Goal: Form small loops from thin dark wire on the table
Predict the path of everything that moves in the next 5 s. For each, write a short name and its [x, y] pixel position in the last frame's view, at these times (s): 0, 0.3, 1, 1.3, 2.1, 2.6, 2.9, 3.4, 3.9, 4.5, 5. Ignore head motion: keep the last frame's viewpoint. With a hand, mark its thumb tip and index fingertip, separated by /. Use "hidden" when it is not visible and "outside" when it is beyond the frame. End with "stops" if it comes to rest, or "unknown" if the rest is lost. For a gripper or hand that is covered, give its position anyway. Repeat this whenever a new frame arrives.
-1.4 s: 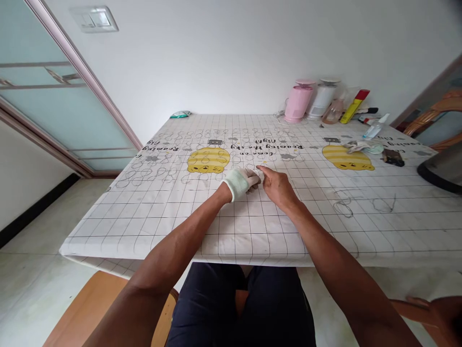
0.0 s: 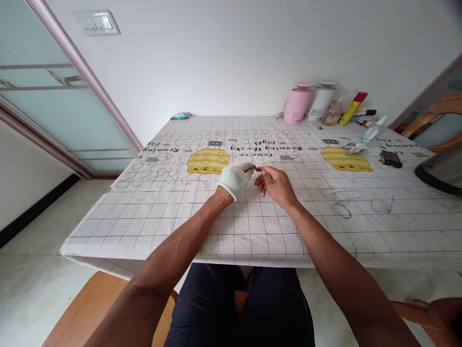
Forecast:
left hand: [250, 169]/[257, 171] [251, 171]/[258, 172] [249, 167]/[255, 166] [249, 166]/[255, 166] [250, 168]/[256, 173] [250, 170]/[256, 178] [253, 170]/[259, 171] [254, 174]/[261, 176] [259, 179]/[262, 186] [252, 171]/[255, 178] [235, 161]/[239, 171]
right hand: [260, 169]/[255, 174] [258, 168]/[256, 174] [262, 167]/[255, 173] [264, 165]/[259, 173] [261, 167]/[260, 175] [260, 170]/[260, 177] [262, 169]/[262, 175] [265, 163]/[261, 167] [257, 171]/[261, 170] [261, 168]/[262, 177] [277, 169]/[284, 175]

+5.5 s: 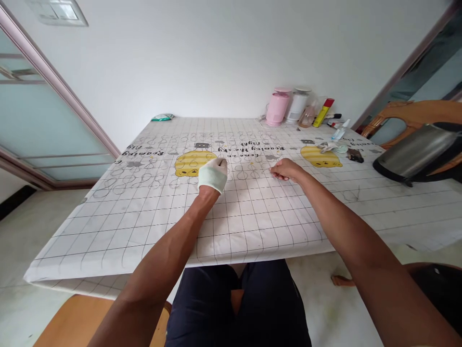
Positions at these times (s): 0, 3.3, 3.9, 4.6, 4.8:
thin dark wire: [351, 195] [251, 166] [250, 166] stops
left hand: [222, 162]/[225, 172] [242, 159]/[242, 171] [240, 161]/[241, 164] [240, 164]/[244, 164] [240, 165]/[244, 165]
right hand: [267, 172]/[273, 172] [247, 164]/[239, 167] [253, 163]/[252, 172] [248, 167]/[249, 177] [247, 170]/[252, 181]

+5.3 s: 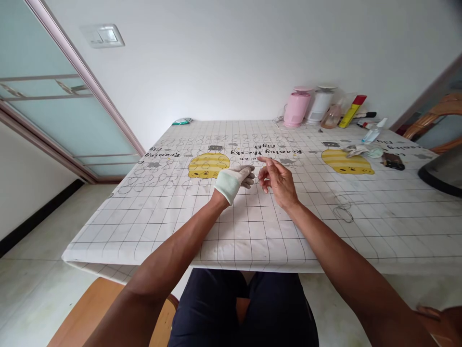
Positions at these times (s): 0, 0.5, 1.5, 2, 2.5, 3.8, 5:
thin dark wire: [257, 169] [260, 172] [254, 173] [257, 171] [254, 177] [255, 180] [259, 188]
left hand: [251, 168]/[255, 169] [252, 176]/[259, 176] [250, 171]/[255, 180] [254, 168]/[257, 167] [254, 176]/[254, 178] [253, 176]/[255, 180] [255, 190]/[252, 194]
right hand: [269, 161]/[257, 160] [273, 159]/[264, 167] [253, 172]/[255, 185] [257, 170]/[256, 180] [255, 178]/[258, 190] [264, 167]/[257, 174] [266, 178]/[265, 186]

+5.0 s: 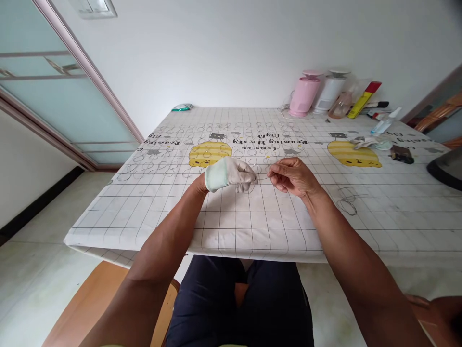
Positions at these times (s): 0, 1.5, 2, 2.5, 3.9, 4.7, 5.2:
thin dark wire: [263, 177] [264, 159] [267, 162] [263, 162] [262, 164] [262, 166] [263, 162]
left hand: [259, 179]/[255, 184] [262, 153]/[262, 157] [265, 156]/[262, 161] [260, 159]/[261, 158] [259, 166]/[265, 167] [262, 169]/[266, 173] [256, 162]/[261, 163]
right hand: [271, 167]/[269, 175] [269, 153]/[265, 162] [266, 158]/[267, 149] [264, 162]/[264, 151] [270, 170]/[257, 164] [268, 171]/[256, 168] [268, 158]/[265, 159]

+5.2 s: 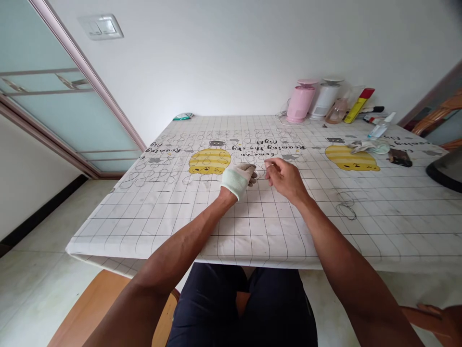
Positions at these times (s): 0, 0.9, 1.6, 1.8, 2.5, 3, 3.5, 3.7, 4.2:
thin dark wire: [261, 168] [273, 171] [268, 174] [267, 174] [265, 169] [260, 171] [259, 171] [259, 170] [266, 168]
left hand: [254, 168]/[259, 169] [269, 189]/[271, 179] [265, 183]/[260, 191] [261, 181]/[258, 191] [257, 169]/[260, 167] [258, 171]/[262, 179] [258, 170]/[262, 176] [257, 170]/[262, 175] [255, 167]/[260, 170]
right hand: [265, 164]/[262, 165] [275, 156]/[274, 166] [274, 156]/[272, 168] [273, 157]/[271, 168] [276, 155]/[273, 166] [260, 168]/[269, 180] [261, 167]/[275, 180] [263, 168]/[275, 180] [277, 154]/[276, 168]

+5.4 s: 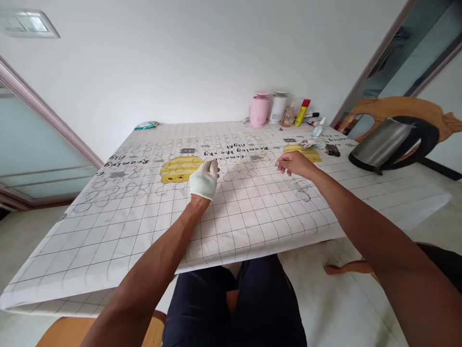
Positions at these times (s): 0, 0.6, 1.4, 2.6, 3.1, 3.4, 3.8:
thin dark wire: [248, 169] [246, 170] [269, 170] [307, 182] [319, 189] [325, 189] [323, 188]
left hand: [215, 162]/[220, 170] [215, 162]/[220, 171] [219, 164]/[224, 172] [222, 168]/[226, 175] [224, 171]/[227, 178] stops
right hand: [271, 165]/[277, 168] [267, 174]/[270, 175] unknown

